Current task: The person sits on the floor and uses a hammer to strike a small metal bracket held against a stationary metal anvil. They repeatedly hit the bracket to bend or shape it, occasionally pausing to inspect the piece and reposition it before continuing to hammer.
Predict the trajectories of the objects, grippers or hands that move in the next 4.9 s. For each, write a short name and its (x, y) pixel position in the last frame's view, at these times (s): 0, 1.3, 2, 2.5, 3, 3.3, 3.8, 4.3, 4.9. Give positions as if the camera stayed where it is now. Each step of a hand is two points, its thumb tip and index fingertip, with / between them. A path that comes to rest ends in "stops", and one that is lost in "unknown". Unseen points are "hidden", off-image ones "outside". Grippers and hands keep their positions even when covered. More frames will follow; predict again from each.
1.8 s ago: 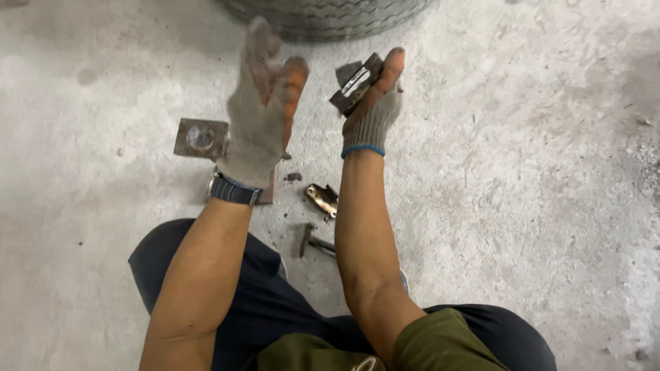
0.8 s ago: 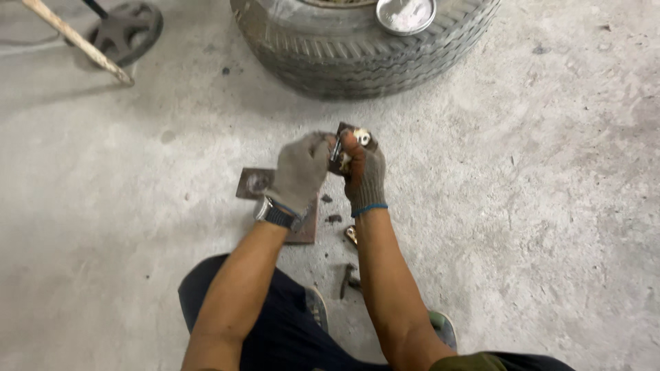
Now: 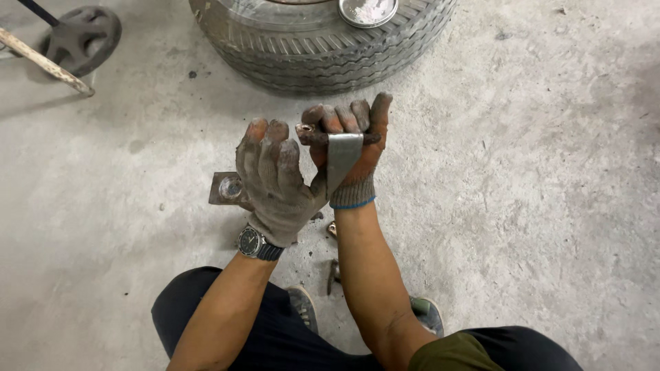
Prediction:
rusty metal bracket with triangular silver tab: (342, 142) (356, 144) (335, 140) (342, 144) (362, 157) (373, 157) (337, 159) (304, 150) (295, 175)
left hand: (333, 156)/(287, 136) (356, 169)/(354, 157) (323, 168)/(329, 154) (334, 148)/(336, 155) (352, 160)/(366, 175) (340, 165)/(367, 172) (318, 161)/(327, 157) (267, 151)/(288, 129) (278, 159)/(287, 142)
right hand: (389, 96)/(365, 133) (415, 109)/(386, 123) (357, 111)/(350, 136) (356, 131)/(354, 151) (370, 150)/(365, 145) (385, 138)/(371, 142) (355, 131)/(336, 129) (325, 152)/(326, 157) (309, 164)/(321, 171)

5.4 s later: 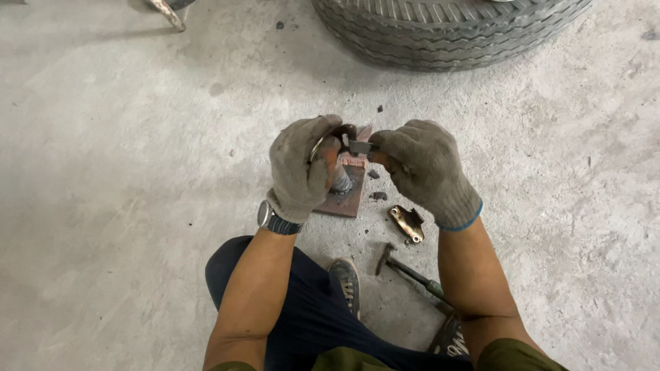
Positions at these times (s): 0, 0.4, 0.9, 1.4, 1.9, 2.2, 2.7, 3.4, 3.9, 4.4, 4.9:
rusty metal bracket with triangular silver tab: (346, 142) (337, 139) (294, 125) (303, 130) (315, 139) (317, 141) (316, 142) (313, 143) (313, 143) (314, 161) (314, 158)
hammer with green handle: (421, 280) (421, 280) (421, 280) (416, 278) (415, 211) (353, 168) (345, 168) (376, 171) (352, 138) (332, 149) hidden
left hand: (325, 137)/(332, 117) (314, 144)/(320, 128) (287, 123)/(280, 134) (299, 129)/(293, 126) (310, 134)/(301, 127) (311, 133)/(304, 130) (312, 134)/(308, 128) (304, 132)/(299, 126) (305, 134)/(301, 123) (310, 147)/(309, 132) (312, 150)/(310, 133)
right hand: (366, 151)/(373, 149) (354, 144)/(358, 136) (378, 235)/(391, 230) (424, 293)/(427, 283) (398, 249)/(400, 236) (357, 211)/(381, 193) (351, 199)/(364, 202) (374, 198)/(386, 209) (345, 178)/(359, 171) (330, 176)/(340, 175) (450, 124)/(466, 106)

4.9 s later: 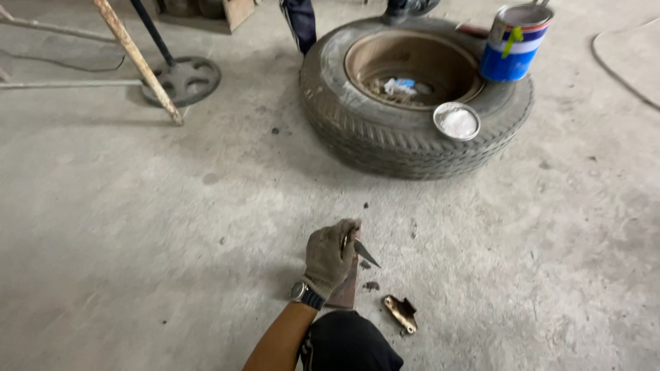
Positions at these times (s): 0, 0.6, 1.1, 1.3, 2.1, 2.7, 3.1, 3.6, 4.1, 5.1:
rusty metal bracket with triangular silver tab: (353, 239) (354, 253) (341, 215) (351, 224) (348, 226) (349, 231) (347, 239) (323, 221) (361, 208) (495, 195)
hammer with green handle: hidden hidden (419, 238) (401, 238) (399, 242) (429, 213) (411, 253) (431, 266) (460, 304) (449, 316)
left hand: (352, 232)/(350, 218) (352, 242)/(351, 230) (337, 205)/(338, 193) (345, 215)/(345, 200) (346, 233)/(336, 232) (346, 233)/(337, 238) (344, 228)/(335, 230) (317, 206)/(324, 220) (357, 194)/(357, 217) (425, 198)/(438, 212)
right hand: (491, 220)/(497, 208) (587, 170)/(596, 165) (419, 278)/(428, 275) (403, 273)/(417, 268) (406, 278)/(423, 269) (432, 263)/(446, 248) (405, 276)/(421, 273) (425, 293)/(432, 299) (453, 310)/(468, 314) (469, 216)/(470, 212)

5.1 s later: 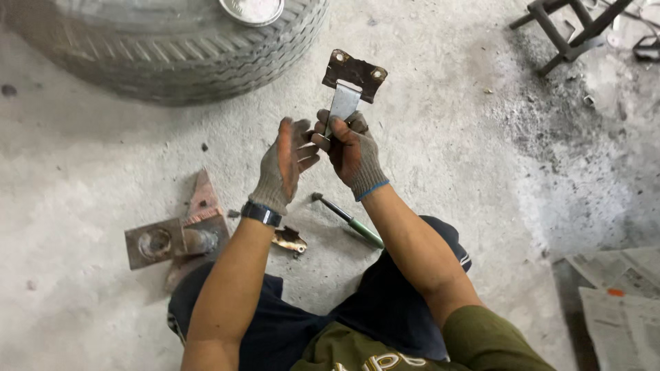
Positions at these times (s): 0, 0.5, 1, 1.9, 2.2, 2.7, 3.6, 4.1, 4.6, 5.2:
rusty metal bracket with triangular silver tab: (352, 82) (361, 72) (329, 106) (335, 147) (345, 144) (346, 129) (334, 126) (321, 124) (311, 127) (327, 136)
left hand: (282, 120)/(305, 123) (287, 133)/(304, 133) (304, 117)/(314, 113) (322, 140)/(350, 157) (324, 134)/(355, 148) (337, 157)/(342, 157) (314, 144)/(322, 134) (290, 145)/(302, 139) (279, 141)/(287, 131) (297, 144)/(293, 124)
right hand: (336, 119)/(335, 112) (346, 108)/(346, 100) (327, 145)/(327, 138) (349, 117)/(341, 122) (361, 119)/(352, 120) (372, 118)/(366, 101) (362, 121)/(353, 98) (343, 112)/(333, 101) (334, 121)/(321, 121) (338, 136)/(330, 110)

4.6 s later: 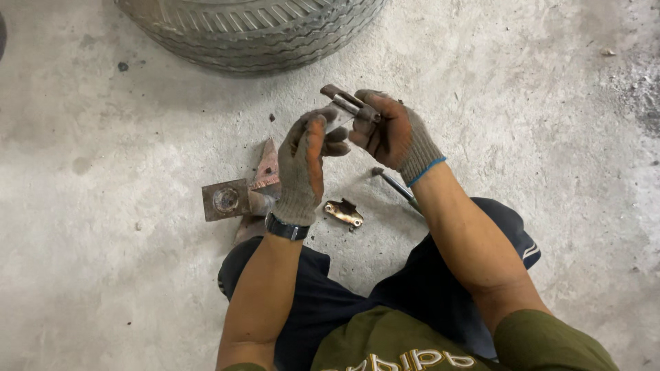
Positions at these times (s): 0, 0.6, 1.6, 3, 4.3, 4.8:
rusty metal bracket with triangular silver tab: (349, 104) (363, 116) (385, 105) (359, 114) (383, 114) (384, 137)
left hand: (311, 124)/(322, 112) (330, 127)/(325, 105) (332, 142)/(333, 123) (366, 147)/(368, 137) (353, 158)/(358, 115) (363, 128)/(367, 120)
right hand: (373, 96)/(359, 97) (375, 114)/(367, 85) (442, 73)/(384, 59) (442, 70)/(394, 81) (404, 106)/(400, 120) (394, 126)/(388, 131)

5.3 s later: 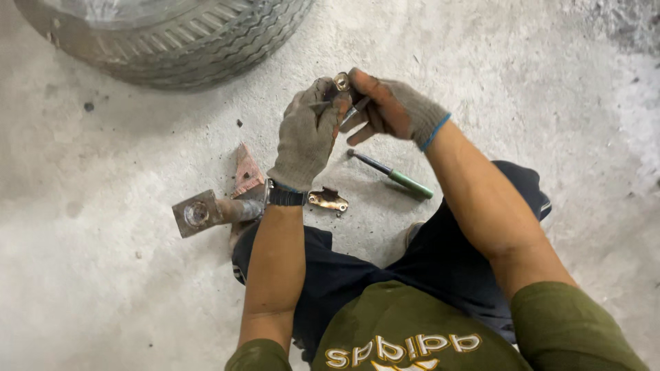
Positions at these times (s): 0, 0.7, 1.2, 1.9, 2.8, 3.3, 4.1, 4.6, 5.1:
rusty metal bracket with triangular silver tab: (345, 101) (333, 112) (314, 78) (305, 87) (284, 117) (284, 102) (304, 94) (293, 96) (294, 96)
left hand: (342, 102)/(333, 86) (323, 92)/(307, 76) (294, 99)/(285, 73) (271, 113)/(283, 93) (241, 84)/(242, 72) (213, 101)/(224, 73) (261, 93)/(296, 86) (252, 97)/(297, 87) (253, 101)/(290, 91)
right hand: (356, 74)/(338, 102) (344, 74)/(333, 87) (349, 66)/(314, 81) (338, 60)/(315, 86) (305, 134)/(276, 113) (308, 86)/(281, 96) (340, 65)/(303, 84) (333, 68)/(295, 90) (333, 67)/(294, 90)

